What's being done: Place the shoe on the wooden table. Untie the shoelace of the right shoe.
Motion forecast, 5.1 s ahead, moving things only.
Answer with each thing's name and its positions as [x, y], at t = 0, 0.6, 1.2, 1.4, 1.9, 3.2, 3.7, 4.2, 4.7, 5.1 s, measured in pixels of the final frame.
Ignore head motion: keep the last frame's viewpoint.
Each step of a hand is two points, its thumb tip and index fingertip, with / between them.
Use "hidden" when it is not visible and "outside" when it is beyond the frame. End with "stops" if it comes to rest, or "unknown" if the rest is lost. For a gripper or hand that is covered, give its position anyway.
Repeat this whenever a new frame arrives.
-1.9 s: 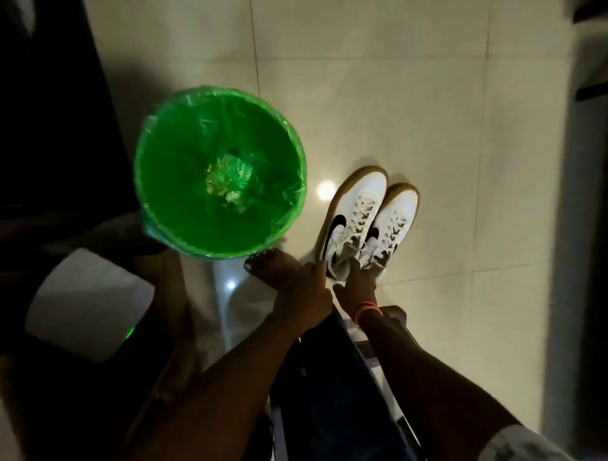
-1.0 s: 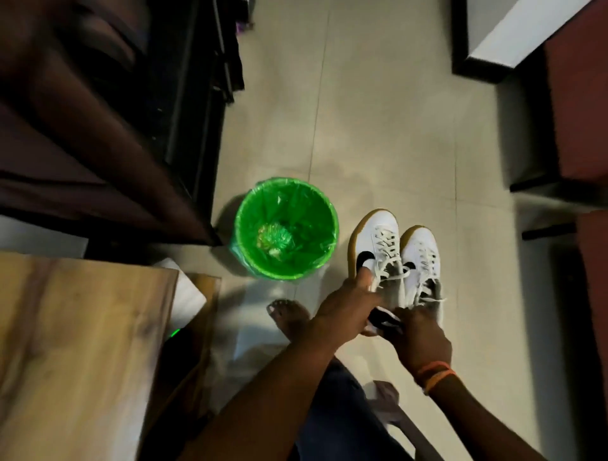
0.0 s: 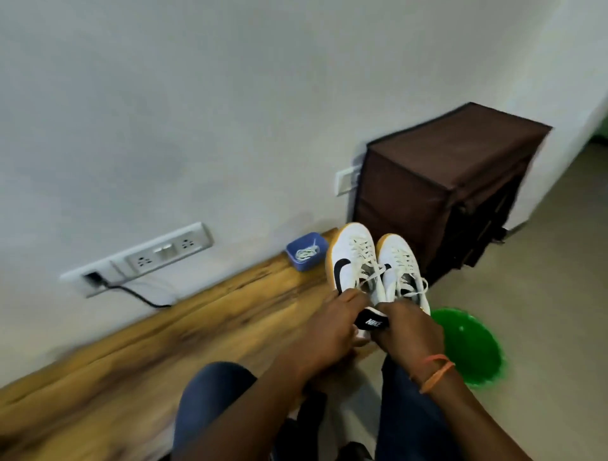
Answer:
white sneaker with black swoosh: [354, 278] [216, 330] [205, 350] [203, 352] [225, 368] [244, 314] [250, 338] [249, 335] [249, 335] [245, 330]
white sneaker with black swoosh: [403, 279] [237, 313] [200, 333] [205, 334] [203, 319] [175, 320] [159, 310] stops
white shoelace: [366, 261] [219, 313] [206, 340] [204, 342] [221, 356] [242, 304] [244, 329] [243, 322] [250, 329] [248, 329]
left hand: [358, 329]/[371, 301] [242, 387]/[242, 360] [250, 397]/[244, 379] [233, 397]/[236, 384] [213, 392]/[194, 321] [220, 354]/[196, 346] [233, 313]/[222, 320] [208, 314]/[212, 320] [203, 343]/[201, 334] [239, 311]/[237, 310]
right hand: [369, 326]/[371, 313] [252, 362]/[243, 353] [231, 384]/[235, 361] [233, 367]/[247, 347] [263, 337]/[252, 324] [228, 348]/[253, 299] [232, 333]/[243, 319] [267, 275]/[262, 281] [283, 295]/[288, 288] [252, 294]/[234, 293]

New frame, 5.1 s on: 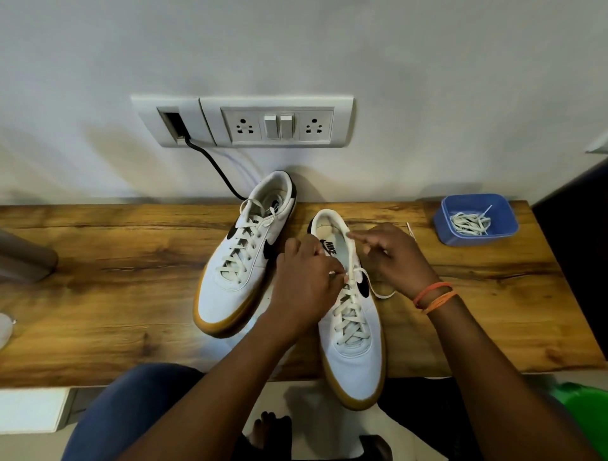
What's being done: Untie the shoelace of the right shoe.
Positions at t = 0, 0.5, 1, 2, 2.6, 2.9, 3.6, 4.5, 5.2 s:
white shoelace: [351, 308] [349, 301] [346, 307] [345, 298] [345, 298] [344, 298] [342, 304] [342, 300] [343, 297]
left hand: [346, 271]/[342, 266] [338, 276]/[329, 283] [357, 270]/[352, 265] [336, 250]/[337, 256] [339, 252]/[344, 247] [327, 249]/[328, 257] [300, 245]/[324, 231] [326, 262]/[336, 258] [327, 262]/[336, 258]
right hand: [371, 251]/[346, 236] [366, 253]/[352, 246] [356, 250]/[353, 248] [360, 252]/[356, 248] [358, 252]/[355, 247] [359, 251]/[355, 247] [341, 270]/[337, 264] [367, 273]/[364, 264] [379, 265]/[387, 266]

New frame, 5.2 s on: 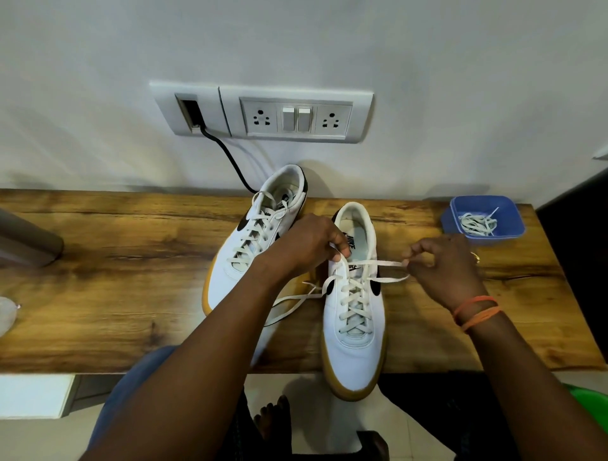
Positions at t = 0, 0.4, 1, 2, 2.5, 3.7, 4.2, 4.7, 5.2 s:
white shoelace: [355, 291] [354, 295] [353, 297] stops
left hand: [338, 256]/[347, 252] [337, 257]/[347, 252] [335, 256]/[345, 253] [341, 262]/[354, 258] [336, 265]/[349, 262] stops
right hand: [391, 261]/[399, 262] [361, 264]/[366, 263] [354, 265]/[350, 262] [356, 283]/[351, 274] [377, 282]/[373, 283] [359, 286]/[359, 270] [394, 292]/[400, 290] [358, 280]/[358, 280] [363, 289]/[367, 273]

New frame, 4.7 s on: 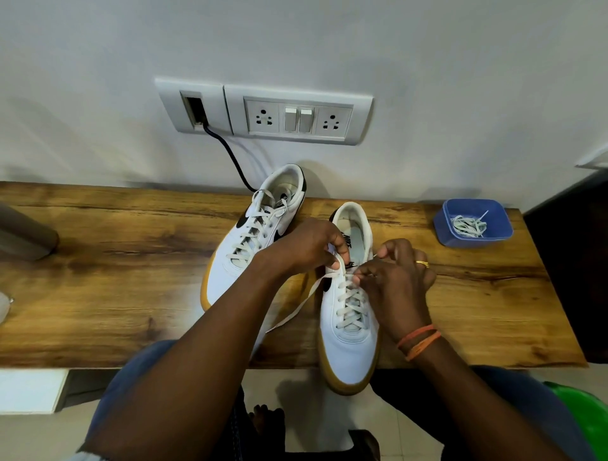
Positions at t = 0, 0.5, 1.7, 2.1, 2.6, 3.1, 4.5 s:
left hand: [336, 266]/[346, 260] [336, 266]/[346, 258] [334, 268]/[344, 261] [337, 267]/[345, 261] [359, 270]/[357, 268] [355, 277]/[350, 270] [352, 256]/[356, 239]
right hand: [355, 277]/[355, 277] [360, 286]/[364, 271] [355, 280]/[350, 272] [366, 281]/[360, 278] [408, 284]/[405, 279] [365, 252]/[370, 241] [364, 256]/[374, 246]

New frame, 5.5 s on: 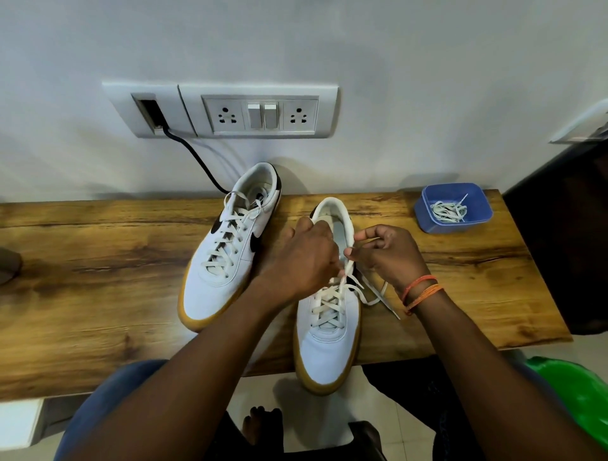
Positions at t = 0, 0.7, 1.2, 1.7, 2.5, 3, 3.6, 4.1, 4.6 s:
left hand: [346, 265]/[336, 264] [323, 248]/[321, 252] [336, 282]/[335, 285] [342, 277]/[332, 270] [308, 264]/[295, 267] [335, 276]/[331, 279] [328, 275]/[324, 276] [336, 271]/[341, 272] [307, 241]/[305, 238]

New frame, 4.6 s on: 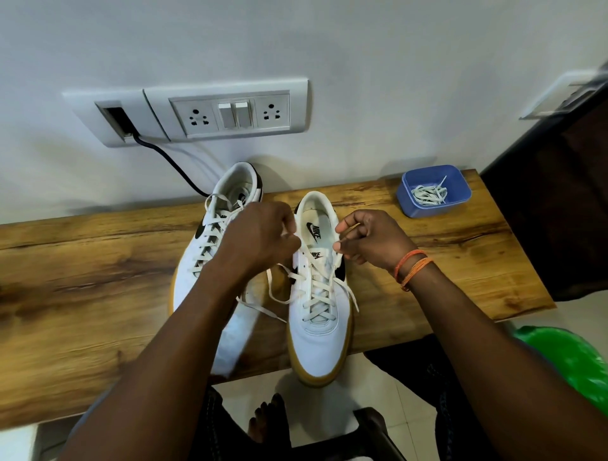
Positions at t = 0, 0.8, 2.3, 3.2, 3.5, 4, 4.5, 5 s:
left hand: [292, 237]/[290, 234] [284, 264]/[274, 265] [307, 268]/[317, 261] [307, 269]/[315, 261] stops
right hand: [336, 248]/[339, 234] [337, 249]/[340, 234] [320, 287]/[319, 276] [335, 277]/[336, 273] [365, 266]/[367, 257] [343, 265]/[347, 266] [319, 287]/[322, 286] [365, 265]/[375, 271]

